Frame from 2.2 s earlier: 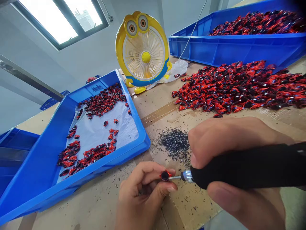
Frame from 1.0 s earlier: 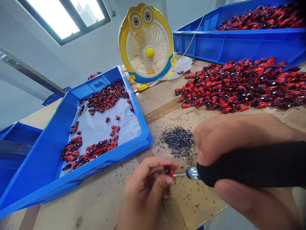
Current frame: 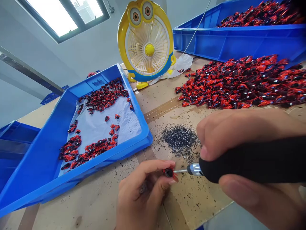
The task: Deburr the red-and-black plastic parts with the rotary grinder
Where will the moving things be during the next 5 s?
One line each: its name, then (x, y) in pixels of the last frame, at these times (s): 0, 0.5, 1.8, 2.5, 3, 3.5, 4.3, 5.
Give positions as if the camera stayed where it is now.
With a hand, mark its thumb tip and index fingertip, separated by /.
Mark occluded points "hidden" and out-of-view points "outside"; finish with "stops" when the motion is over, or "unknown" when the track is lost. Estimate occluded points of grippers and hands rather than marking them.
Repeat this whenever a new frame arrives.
black rotary grinder: hidden (254, 162) (242, 163) (238, 160) (234, 158) (234, 158) (231, 153) (229, 150)
left hand: (169, 172)/(171, 166) (177, 172)/(169, 171) (177, 174)/(174, 173) (174, 174)/(176, 173) (170, 173)/(174, 170) (170, 172)/(173, 169) (170, 170)/(171, 167) (171, 171)/(171, 167)

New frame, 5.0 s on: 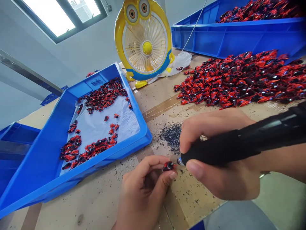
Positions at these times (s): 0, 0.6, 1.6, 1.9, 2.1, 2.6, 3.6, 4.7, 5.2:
black rotary grinder: (227, 147) (229, 148) (219, 150) (219, 152) (218, 149) (232, 149) (248, 142) (275, 150) (238, 127)
red-and-black plastic part: (168, 166) (169, 166) (168, 166) (169, 167) (168, 167) (169, 167) (169, 169) (157, 161) hidden
left hand: (170, 169)/(170, 165) (170, 169)/(171, 165) (170, 168)/(171, 164) (168, 169)/(171, 164) (167, 168)/(171, 163) (167, 169)/(172, 166) (173, 170)/(169, 168) (162, 163)/(152, 165) (223, 34)/(212, 40)
right hand: (185, 161)/(189, 157) (186, 161)/(187, 156) (183, 161)/(184, 158) (183, 163)/(184, 158) (182, 163)/(184, 159) (187, 161)/(191, 157) (193, 160)/(196, 152) outside/(150, 198) unknown

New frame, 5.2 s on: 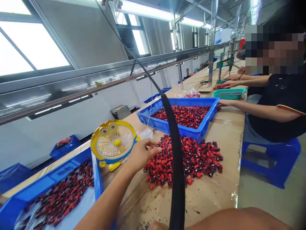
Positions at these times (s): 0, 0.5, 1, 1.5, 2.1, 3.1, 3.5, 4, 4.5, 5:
black rotary grinder: outside (174, 219) outside outside outside outside outside outside outside outside
left hand: (160, 147)/(157, 146) (124, 162)/(119, 163) outside outside outside outside outside outside outside outside

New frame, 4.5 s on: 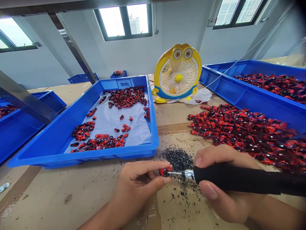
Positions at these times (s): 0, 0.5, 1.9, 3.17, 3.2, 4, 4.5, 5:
black rotary grinder: (241, 180) (231, 181) (233, 187) (234, 190) (235, 190) (259, 187) (258, 186) (251, 189)
red-and-black plastic part: (164, 172) (166, 172) (167, 175) (168, 176) (168, 176) (163, 173) (147, 159) (161, 169)
left hand: (168, 178)/(172, 168) (165, 176)/(174, 167) (166, 177)/(174, 169) (166, 177)/(175, 171) (166, 177)/(175, 171) (164, 175)/(172, 170) (149, 158)/(150, 147) (158, 169)/(165, 165)
right hand: (198, 173)/(201, 167) (195, 176)/(191, 171) (190, 181)/(191, 173) (196, 180)/(193, 175) (197, 180)/(193, 175) (216, 175)/(216, 172) (195, 197)/(203, 168) (217, 187)/(216, 176)

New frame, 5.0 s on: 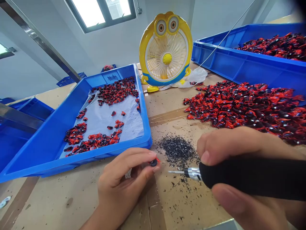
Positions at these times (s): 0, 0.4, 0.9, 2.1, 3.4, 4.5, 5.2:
black rotary grinder: (253, 178) (245, 178) (246, 179) (240, 184) (237, 183) (231, 172) (231, 169)
red-and-black plastic part: (154, 162) (159, 165) (162, 169) (162, 169) (166, 171) (169, 175) (168, 174)
left hand: (152, 162)/(157, 158) (156, 165)/(162, 161) (162, 169)/(167, 162) (160, 169)/(168, 164) (169, 176)/(173, 164) (171, 181)/(176, 168) (170, 179)/(175, 167)
right hand: (210, 180)/(210, 165) (179, 218)/(187, 163) (196, 185)/(200, 169) (184, 197)/(192, 169) (189, 175)/(186, 175) (175, 181)/(183, 166) (170, 178)/(183, 159)

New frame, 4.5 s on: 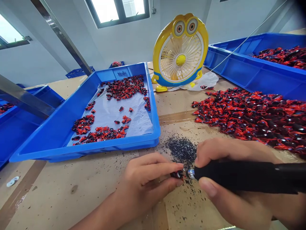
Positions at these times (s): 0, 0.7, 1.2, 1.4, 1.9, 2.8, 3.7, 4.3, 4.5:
black rotary grinder: (249, 176) (249, 173) (273, 170) (286, 170) (305, 174) (283, 178) hidden (260, 189) (248, 185)
red-and-black plastic part: (178, 174) (177, 172) (171, 167) (173, 167) (169, 166) (168, 170) (174, 169) stops
left hand: (179, 180)/(185, 167) (179, 178)/(185, 166) (178, 170)/(180, 163) (176, 168)/(176, 162) (167, 166)/(167, 166) (166, 166)/(166, 170) (175, 172)/(181, 164) (171, 170)/(184, 164) (171, 171)/(186, 165)
right hand: (187, 179)/(195, 165) (183, 175)/(195, 158) (227, 162)/(221, 155) (220, 165)/(225, 160) (234, 174)/(226, 163) (210, 171)/(212, 163) (229, 187)/(221, 171) (198, 177)/(200, 171) (197, 178)/(198, 175)

